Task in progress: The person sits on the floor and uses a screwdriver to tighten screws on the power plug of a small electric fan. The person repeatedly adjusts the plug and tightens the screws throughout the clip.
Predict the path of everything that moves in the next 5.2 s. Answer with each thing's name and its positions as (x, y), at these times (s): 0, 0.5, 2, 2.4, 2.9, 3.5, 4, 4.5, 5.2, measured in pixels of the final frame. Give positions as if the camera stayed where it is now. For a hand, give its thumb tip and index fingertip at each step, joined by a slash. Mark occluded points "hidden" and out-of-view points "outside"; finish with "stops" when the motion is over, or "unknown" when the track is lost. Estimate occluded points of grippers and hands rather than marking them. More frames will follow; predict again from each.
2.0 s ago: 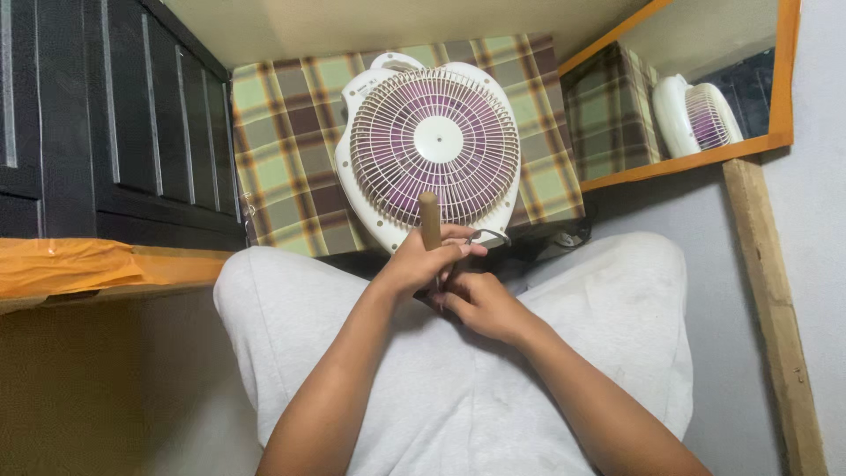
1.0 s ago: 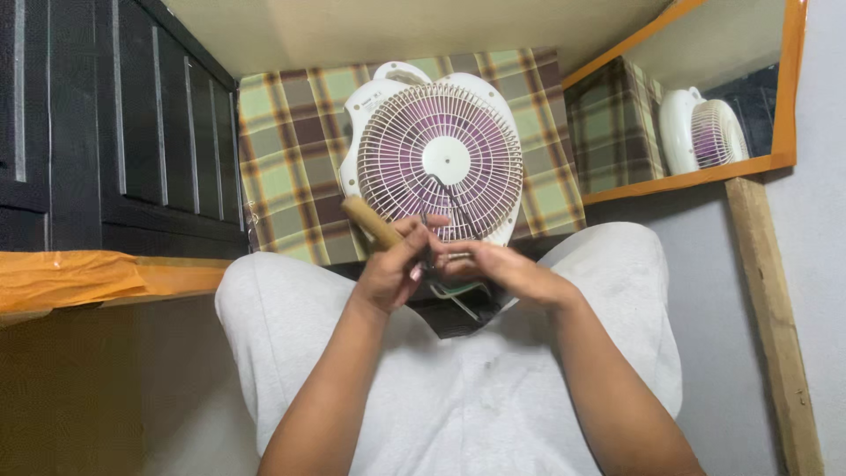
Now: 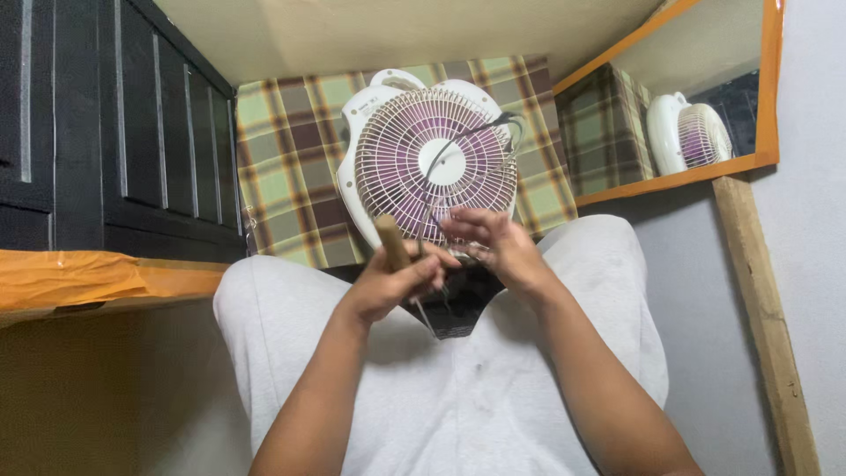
wooden-handled screwdriver: (399, 262) (367, 251) (448, 266) (437, 262) (393, 233) (404, 219) (415, 206) (493, 149) (524, 151)
white power plug with cord: (447, 301) hidden (497, 255) (471, 259) (454, 203) (425, 214) (414, 211) (403, 208) (412, 182)
left hand: (435, 265)/(446, 268) (402, 261)/(419, 218) (483, 272)/(478, 230) (471, 270)/(467, 255) (424, 223)/(428, 212) (424, 211)/(399, 183) (418, 215)/(403, 185) (418, 222)/(388, 201) (421, 197)/(403, 171)
right hand: (497, 211)/(454, 209) (464, 256)/(454, 253) (592, 193)/(607, 193) (609, 185)/(623, 186) (556, 195)/(573, 180) (560, 198)/(596, 187) (412, 223)/(424, 206) (542, 131)/(540, 112) (554, 148)/(568, 129)

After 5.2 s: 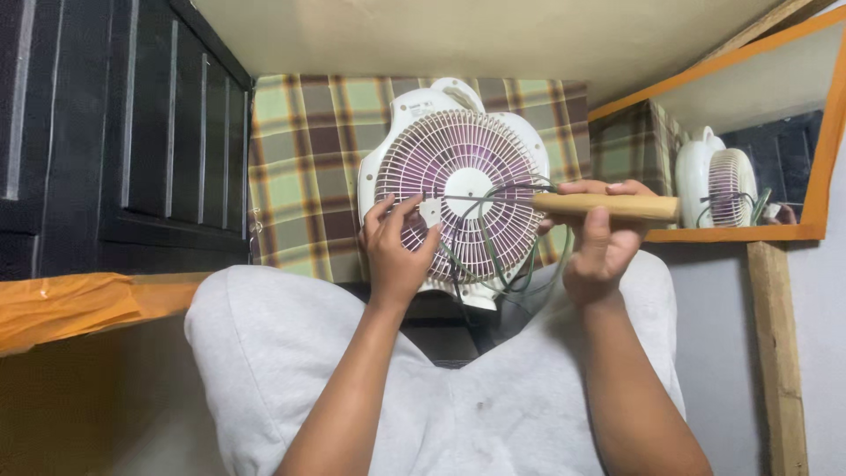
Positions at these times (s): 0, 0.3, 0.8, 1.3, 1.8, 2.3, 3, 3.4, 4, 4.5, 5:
wooden-handled screwdriver: (562, 205) (592, 202) (564, 215) (548, 219) (514, 212) (484, 203) (476, 210) (479, 210) (490, 205) (481, 212) (483, 210)
left hand: (437, 229)/(421, 199) (437, 220)/(421, 188) (442, 226)/(426, 193) (446, 234)/(430, 200) (447, 236)/(433, 214) (446, 235)/(435, 211) stops
right hand: (598, 209)/(615, 188) (653, 206)/(650, 186) (600, 227)/(615, 202) (572, 230)/(594, 203) (529, 221)/(596, 191) (478, 224)/(533, 183) (469, 228)/(525, 199) (480, 223)/(525, 192) (485, 214)/(558, 184) (492, 218)/(528, 198) (486, 225)/(540, 192)

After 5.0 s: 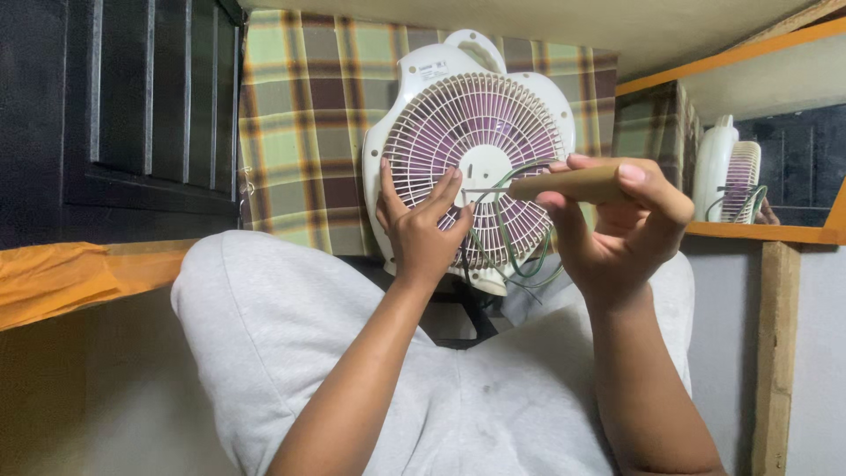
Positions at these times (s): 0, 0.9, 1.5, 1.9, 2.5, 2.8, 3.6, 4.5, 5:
wooden-handled screwdriver: (546, 186) (548, 184) (546, 183) (555, 190) (555, 184) (544, 189) (527, 216) (543, 191) (556, 204)
right hand: (544, 203)/(624, 170) (545, 197)/(618, 163) (545, 192)/(616, 162) (550, 203)/(644, 160) (532, 187)/(634, 169) (523, 196)/(611, 177) (514, 218)/(577, 222) (530, 194)/(533, 171) (554, 208)/(574, 176)

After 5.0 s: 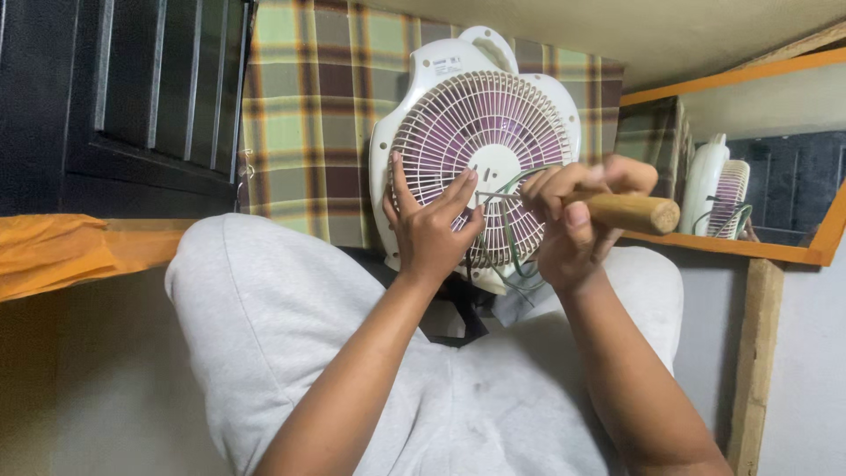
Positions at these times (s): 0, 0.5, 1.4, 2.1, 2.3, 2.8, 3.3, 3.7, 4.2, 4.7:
wooden-handled screwdriver: (575, 206) (593, 193) (579, 217) (656, 187) (655, 189) (580, 175) (572, 181) (579, 180) stops
white power plug with cord: (477, 194) (478, 196) (477, 196) (472, 189) (462, 173) (513, 197) (531, 209) (538, 219) (544, 229) (543, 228)
left hand: (479, 207)/(475, 177) (484, 210)/(478, 180) (490, 214)/(476, 179) (480, 202)/(470, 174) (464, 188)/(456, 159) (489, 199)/(508, 194) (513, 214)/(530, 218) (524, 222)/(540, 220) (531, 234)/(543, 232) (531, 234)/(544, 231)
right hand: (573, 210)/(593, 179) (580, 190)/(601, 177) (554, 218)/(581, 224) (737, 197)/(695, 196) (733, 213)/(672, 191) (534, 214)/(569, 191) (548, 213)/(578, 192) (557, 220)/(589, 192) (562, 234)/(599, 199) (562, 232)/(594, 195)

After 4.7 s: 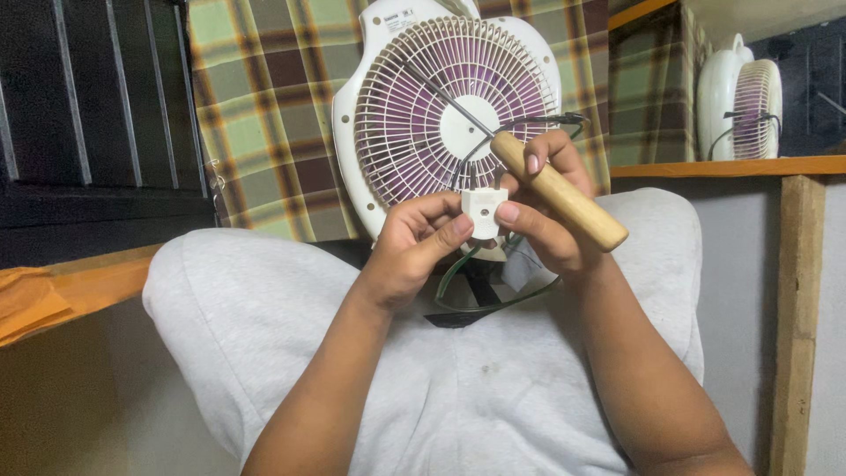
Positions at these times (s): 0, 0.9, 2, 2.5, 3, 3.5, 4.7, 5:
wooden-handled screwdriver: (514, 153) (516, 151) (511, 151) (526, 150) (591, 138) (578, 141) (480, 179) (485, 185)
white power plug with cord: (484, 212) (484, 212) (481, 212) (456, 186) (432, 164) stops
left hand: (469, 221)/(490, 213) (468, 216)/(496, 211) (466, 220)/(488, 209) (461, 202)/(460, 178) (441, 179)/(417, 153) (441, 183)/(421, 168) stops
right hand: (503, 212)/(534, 164) (501, 214)/(535, 165) (497, 211)/(524, 162) (505, 167)/(516, 139) (583, 149)/(637, 103) (581, 145)/(738, 160) (470, 193)/(553, 180) (477, 196)/(557, 174)

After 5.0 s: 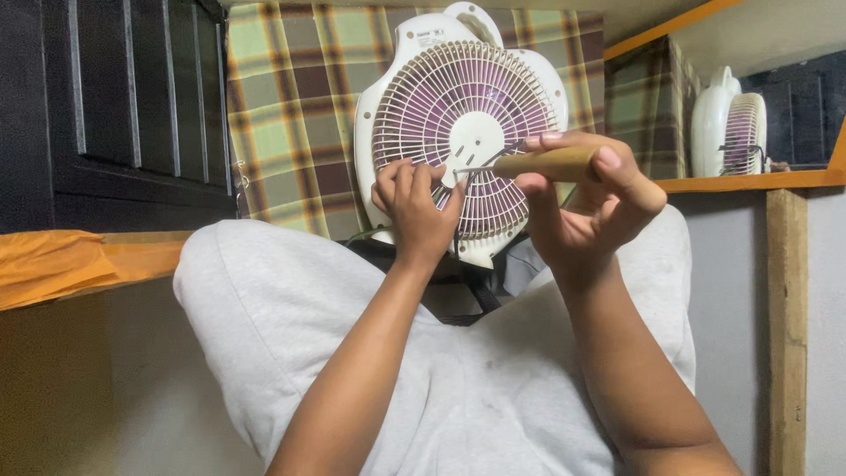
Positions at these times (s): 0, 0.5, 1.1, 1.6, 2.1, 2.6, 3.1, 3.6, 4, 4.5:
wooden-handled screwdriver: (531, 165) (551, 151) (533, 158) (540, 159) (545, 151) (544, 163) (538, 175) (557, 154) (529, 177) (530, 181)
right hand: (520, 177)/(599, 153) (552, 143)/(651, 128) (516, 155)/(597, 145) (543, 161)/(609, 128) (583, 143)/(646, 122) (606, 193)/(628, 142) (601, 197)/(619, 162) (650, 140)/(662, 117) (581, 198)/(608, 167) (570, 216)/(596, 179)

